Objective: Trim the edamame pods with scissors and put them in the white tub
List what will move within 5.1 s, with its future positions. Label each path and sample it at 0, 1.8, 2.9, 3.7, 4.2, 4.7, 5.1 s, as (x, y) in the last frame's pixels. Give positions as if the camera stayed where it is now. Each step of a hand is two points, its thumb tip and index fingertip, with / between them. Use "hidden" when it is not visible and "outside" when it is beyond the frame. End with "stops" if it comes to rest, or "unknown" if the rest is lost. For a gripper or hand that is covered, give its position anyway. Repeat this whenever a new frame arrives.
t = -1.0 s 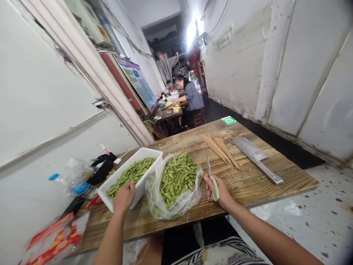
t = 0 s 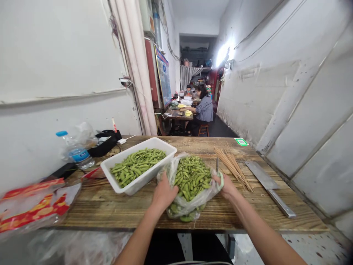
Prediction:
scissors with pale green handles: (218, 172) (226, 149) (229, 148) (230, 160) (217, 166) (227, 188) (245, 202)
clear plastic bag of edamame: (190, 185) (192, 179) (195, 181) (198, 185) (196, 188) (199, 191) (199, 190)
left hand: (175, 184)/(166, 172) (185, 141)/(184, 142) (173, 139)/(177, 146) (188, 174)/(194, 167) (190, 161)/(190, 154) (197, 167)/(198, 164) (199, 179)/(199, 182)
right hand: (209, 172)/(207, 171) (221, 147)/(219, 146) (222, 151)/(222, 149) (227, 161)/(228, 157) (217, 173)/(216, 168) (224, 188)/(225, 181) (241, 202)/(241, 193)

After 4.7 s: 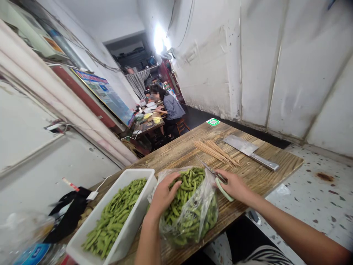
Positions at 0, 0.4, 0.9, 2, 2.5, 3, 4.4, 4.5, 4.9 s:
scissors with pale green handles: (217, 180) (235, 185) (213, 207) (211, 215) (212, 210) (208, 214) (214, 210) (213, 211) (210, 213)
green edamame pod: hidden hidden (176, 199) (181, 204) (182, 201) (187, 210) hidden hidden hidden
left hand: (178, 179)/(180, 174) (187, 189)/(189, 191) (182, 197)/(183, 195) (184, 199)/(185, 198) (181, 197)/(184, 197) (188, 203)/(190, 209) (190, 195)/(191, 197) (186, 193)/(186, 195) (182, 191)/(181, 196)
right hand: (214, 182)/(212, 173) (231, 189)/(229, 177) (208, 228)/(203, 212) (206, 226)/(203, 224) (206, 220)/(205, 218) (203, 233)/(206, 228) (208, 222)/(211, 220) (207, 221)/(210, 219) (205, 223)/(203, 223)

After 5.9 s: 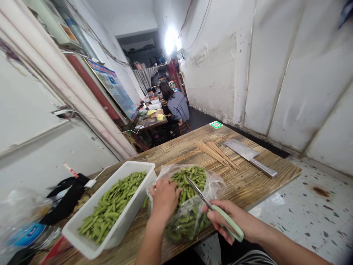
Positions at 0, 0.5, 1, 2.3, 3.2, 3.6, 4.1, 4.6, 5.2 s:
scissors with pale green handles: (212, 208) (212, 206) (207, 205) (209, 204) (207, 204) (204, 208) (206, 211) (205, 208) (209, 202)
green edamame pod: hidden (177, 188) (178, 192) (123, 192) hidden hidden hidden hidden hidden
left hand: (179, 188)/(181, 187) (182, 187)/(183, 182) (184, 190)/(184, 187) (136, 186)/(130, 183) (181, 188)/(182, 188) (183, 192)/(182, 196) (179, 187)/(173, 194) (173, 187)/(167, 193) (179, 185)/(182, 184)
right hand: (206, 212)/(206, 217) (206, 211)/(206, 218) (199, 214)/(203, 215) (204, 207)/(208, 218) (200, 206)/(206, 222) (195, 214)/(201, 218) (200, 216)/(202, 225) (198, 214)/(204, 220) (202, 203)/(208, 217)

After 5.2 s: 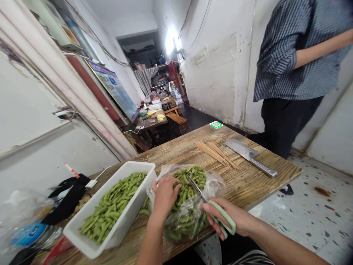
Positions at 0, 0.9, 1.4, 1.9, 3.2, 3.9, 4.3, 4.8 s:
green edamame pod: hidden hidden hidden hidden (180, 194) (172, 189) (176, 191) hidden
left hand: (179, 185)/(182, 184) (182, 189)/(186, 189) (183, 186)/(180, 187) (186, 185)/(182, 191) (185, 190)/(186, 191) (178, 182)/(176, 185) (181, 185)/(177, 191) (171, 183)/(169, 181)
right hand: (202, 203)/(207, 217) (197, 214)/(202, 215) (200, 207)/(204, 217) (198, 209)/(201, 217) (198, 216)/(198, 216) (199, 208)/(203, 219) (196, 212)/(200, 218) (201, 204)/(203, 211)

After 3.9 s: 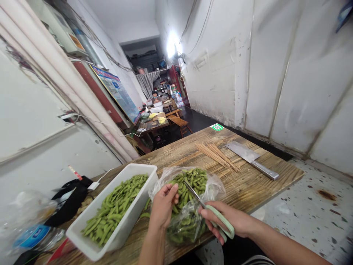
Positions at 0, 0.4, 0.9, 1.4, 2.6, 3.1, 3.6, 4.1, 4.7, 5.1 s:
green edamame pod: hidden hidden hidden hidden (179, 192) (179, 191) (186, 192) (112, 201) hidden hidden
green edamame pod: hidden hidden hidden hidden hidden hidden hidden hidden (175, 193) (183, 194)
left hand: (179, 184)/(177, 187) (183, 187)/(179, 193) (173, 185)/(171, 183) unknown
right hand: (201, 211)/(205, 222) (198, 214)/(202, 220) (202, 206)/(205, 213) (203, 211)/(205, 216) (198, 222)/(207, 221) (200, 216)/(205, 219) (200, 210)/(202, 218) (200, 209)/(202, 214) (204, 213)/(205, 217) (203, 215)/(203, 217)

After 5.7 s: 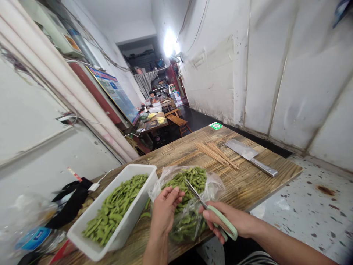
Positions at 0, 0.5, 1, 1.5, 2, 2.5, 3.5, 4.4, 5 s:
scissors with pale green handles: (208, 208) (204, 209) (211, 203) (214, 202) (210, 203) (207, 206) (205, 209) (211, 209) (209, 208)
green edamame pod: hidden hidden hidden hidden (179, 188) (178, 191) (183, 200) hidden hidden
green edamame pod: hidden hidden hidden hidden hidden hidden hidden (178, 196) (181, 189)
left hand: (180, 187)/(176, 190) (183, 190)/(180, 196) (139, 185)/(132, 180) (185, 181)/(188, 180) (186, 186)/(186, 186) (185, 190)/(183, 188) (185, 190)/(187, 202) (183, 194)/(185, 194) (186, 194)/(184, 196)
right hand: (202, 211)/(203, 219) (197, 215)/(201, 220) (205, 206)/(206, 213) (209, 206)/(209, 211) (204, 209)/(205, 213) (200, 213)/(202, 215) (197, 217)/(200, 218) (206, 216)/(205, 217) (202, 215)/(204, 218)

